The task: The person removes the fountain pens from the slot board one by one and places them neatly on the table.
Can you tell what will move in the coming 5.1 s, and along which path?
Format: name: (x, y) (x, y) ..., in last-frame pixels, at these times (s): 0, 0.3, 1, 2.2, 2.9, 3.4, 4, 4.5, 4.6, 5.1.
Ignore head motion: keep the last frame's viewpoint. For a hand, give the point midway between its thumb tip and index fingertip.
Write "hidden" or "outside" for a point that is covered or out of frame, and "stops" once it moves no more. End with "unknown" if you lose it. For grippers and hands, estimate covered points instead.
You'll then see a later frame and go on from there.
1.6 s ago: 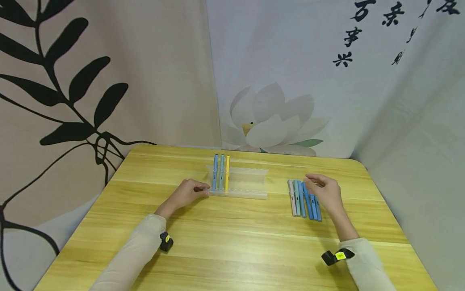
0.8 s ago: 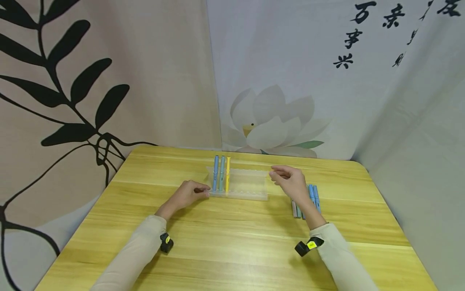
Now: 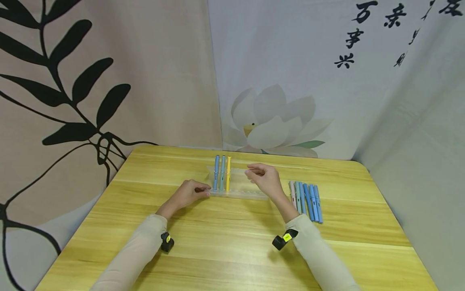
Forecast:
yellow fountain pen: (228, 175) (228, 175) (228, 175) (229, 175) (232, 170) (244, 171) (262, 173) (277, 175) (279, 176) (294, 179)
right hand: (242, 169) (235, 169) (226, 169) (225, 168) (228, 164) (239, 163) (258, 165) (272, 166) (275, 167) (289, 169)

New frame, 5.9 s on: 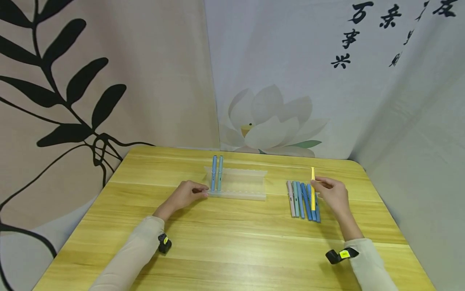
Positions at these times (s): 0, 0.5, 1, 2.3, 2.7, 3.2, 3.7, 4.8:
yellow fountain pen: (313, 188) (320, 196) (320, 199) (319, 203) stops
right hand: (308, 179) (315, 186) (315, 190) (313, 195) (316, 193) (307, 179) (287, 171) (237, 167)

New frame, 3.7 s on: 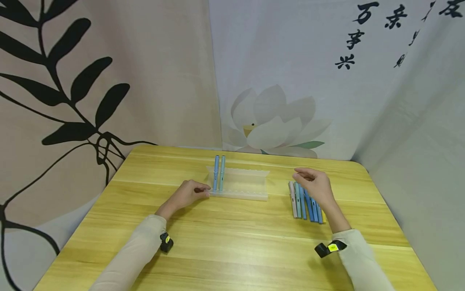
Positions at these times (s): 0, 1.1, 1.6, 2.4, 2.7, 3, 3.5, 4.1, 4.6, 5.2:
pale teal fountain pen: (222, 174) (222, 174) (222, 174) (222, 174) (222, 174) (222, 174) (224, 172) (226, 169) (236, 172) (255, 174)
right hand: (289, 172) (239, 167) (227, 169) (219, 169) (218, 168) (218, 168) (219, 167) (222, 163) (231, 165) (250, 166)

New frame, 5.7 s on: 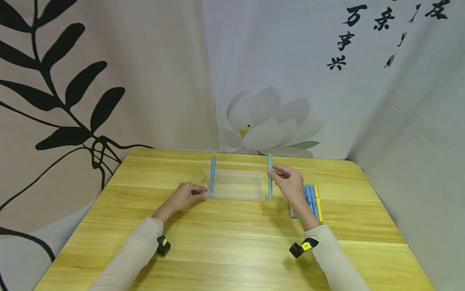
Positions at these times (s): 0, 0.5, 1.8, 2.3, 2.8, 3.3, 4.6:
pale teal fountain pen: (270, 176) (285, 179) (323, 195) (324, 200) stops
right hand: (264, 168) (279, 172) (317, 185) (318, 192) (318, 195) (321, 196) (314, 179)

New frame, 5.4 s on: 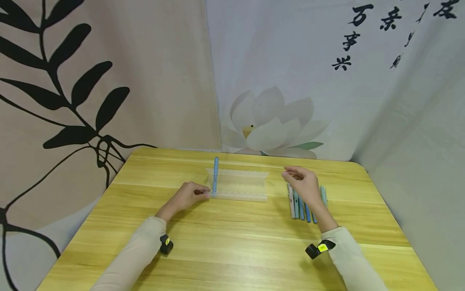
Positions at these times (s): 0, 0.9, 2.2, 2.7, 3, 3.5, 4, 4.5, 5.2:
blue fountain pen: (216, 175) (216, 175) (216, 175) (216, 175) (215, 174) (215, 174) (219, 170) (229, 171) (253, 173)
right hand: (278, 171) (241, 169) (215, 170) (211, 170) (211, 170) (211, 168) (214, 165) (225, 166) (249, 167)

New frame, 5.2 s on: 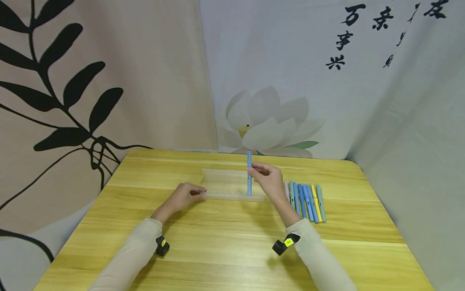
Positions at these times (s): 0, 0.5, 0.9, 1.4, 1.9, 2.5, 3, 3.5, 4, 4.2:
blue fountain pen: (249, 173) (268, 174) (284, 175) (301, 180) (313, 185) (327, 192) (330, 200) stops
right hand: (245, 167) (263, 167) (278, 167) (296, 171) (308, 176) (321, 183) (324, 192) (323, 195) stops

